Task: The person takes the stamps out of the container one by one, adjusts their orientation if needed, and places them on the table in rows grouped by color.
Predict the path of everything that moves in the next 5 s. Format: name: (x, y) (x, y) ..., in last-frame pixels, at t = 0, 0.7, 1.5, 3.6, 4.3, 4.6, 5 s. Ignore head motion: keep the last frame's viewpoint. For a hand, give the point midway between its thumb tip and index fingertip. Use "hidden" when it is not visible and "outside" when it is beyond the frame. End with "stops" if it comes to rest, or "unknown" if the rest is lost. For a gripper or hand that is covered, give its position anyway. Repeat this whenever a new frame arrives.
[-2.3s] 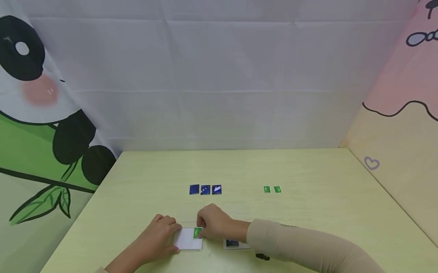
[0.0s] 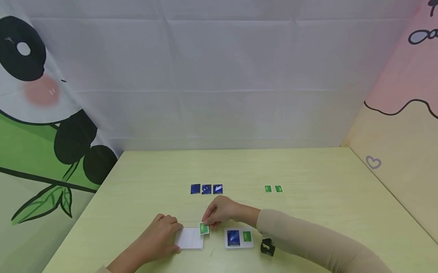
small green stamp: (204, 228) (208, 227) (214, 224) (230, 211) (233, 209) stops
right hand: (199, 223) (203, 222) (209, 219) (225, 207) (227, 204) stops

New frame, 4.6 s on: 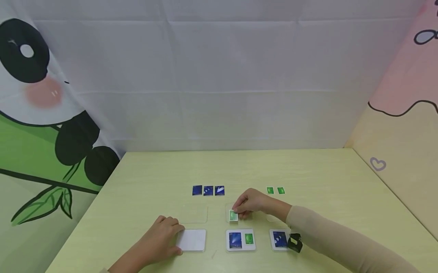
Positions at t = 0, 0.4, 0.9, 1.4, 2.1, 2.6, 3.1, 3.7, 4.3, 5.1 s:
small green stamp: (233, 215) (235, 215) (237, 212) (242, 211) (245, 209) (247, 207) (249, 205) (250, 201) (251, 198) (254, 194)
right hand: (228, 211) (229, 209) (232, 208) (236, 206) (239, 204) (241, 202) (243, 200) (244, 196) (245, 193) (248, 190)

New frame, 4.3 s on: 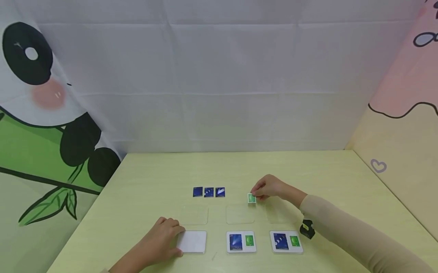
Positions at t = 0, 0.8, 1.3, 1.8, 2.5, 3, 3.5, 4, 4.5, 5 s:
small green stamp: (252, 199) (255, 195) (256, 195) (258, 194) (260, 193) stops
right hand: (246, 194) (249, 191) (250, 190) (252, 189) (254, 188) (254, 187) (255, 187) (256, 187) (259, 188) (261, 191)

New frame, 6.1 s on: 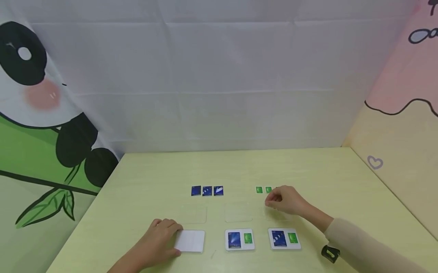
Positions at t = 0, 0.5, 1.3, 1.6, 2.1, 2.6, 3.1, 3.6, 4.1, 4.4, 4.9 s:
left hand: (176, 240) (175, 241) (176, 241) (177, 240) (181, 238) (189, 234) (207, 233) (218, 234) (225, 236) stops
right hand: (260, 203) (259, 211) (255, 222) (254, 224) (251, 232) (247, 237) (245, 237) stops

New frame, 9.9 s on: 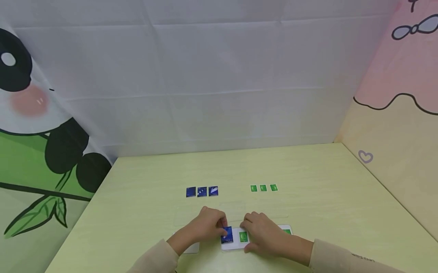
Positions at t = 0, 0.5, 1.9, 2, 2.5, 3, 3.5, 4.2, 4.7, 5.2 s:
dark blue stamp: (227, 235) (223, 230) (212, 228) (211, 228) (205, 228) (199, 227) (194, 227) (187, 223) (183, 219) (181, 217)
left hand: (221, 231) (216, 228) (205, 224) (204, 224) (198, 224) (191, 224) (188, 223) (180, 219) (177, 217) (175, 214)

